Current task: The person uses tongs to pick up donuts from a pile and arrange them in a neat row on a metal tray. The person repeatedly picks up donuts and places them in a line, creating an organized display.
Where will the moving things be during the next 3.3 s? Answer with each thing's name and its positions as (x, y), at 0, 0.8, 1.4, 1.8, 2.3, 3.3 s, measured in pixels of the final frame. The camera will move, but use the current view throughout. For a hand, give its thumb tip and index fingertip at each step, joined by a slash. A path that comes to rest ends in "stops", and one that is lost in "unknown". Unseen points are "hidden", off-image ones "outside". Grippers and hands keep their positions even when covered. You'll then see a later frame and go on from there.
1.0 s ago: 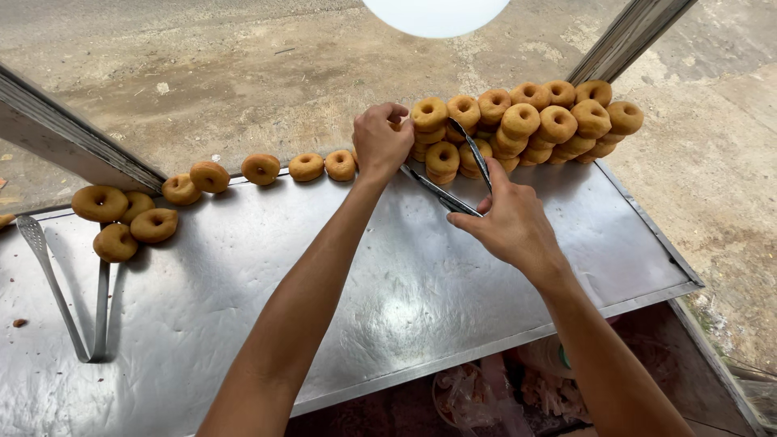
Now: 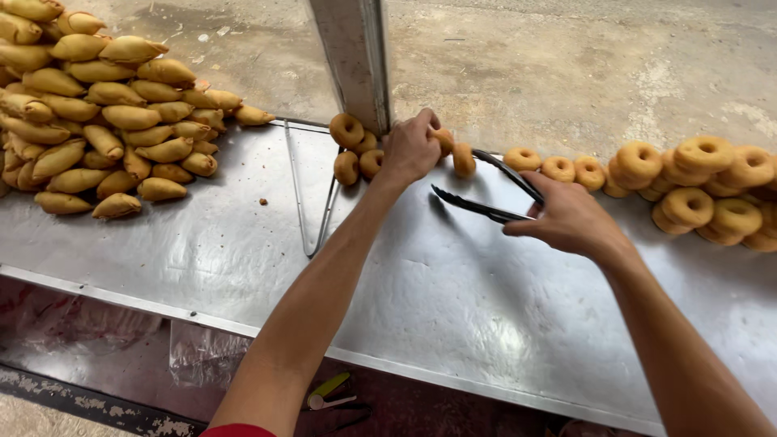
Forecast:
black tongs: (500, 197) (528, 212) (547, 223) (547, 212) (519, 219) (621, 214)
golden ring donut: (439, 141) (484, 176) (484, 176) (499, 171) (469, 178) (622, 158)
golden ring donut: (346, 130) (346, 130) (346, 130) (346, 130) (346, 130) (595, 178)
left hand: (427, 134)/(432, 120) (421, 138)/(417, 143) (443, 173)/(444, 165) (486, 162)/(480, 160) (453, 175)/(449, 168) (597, 139)/(575, 144)

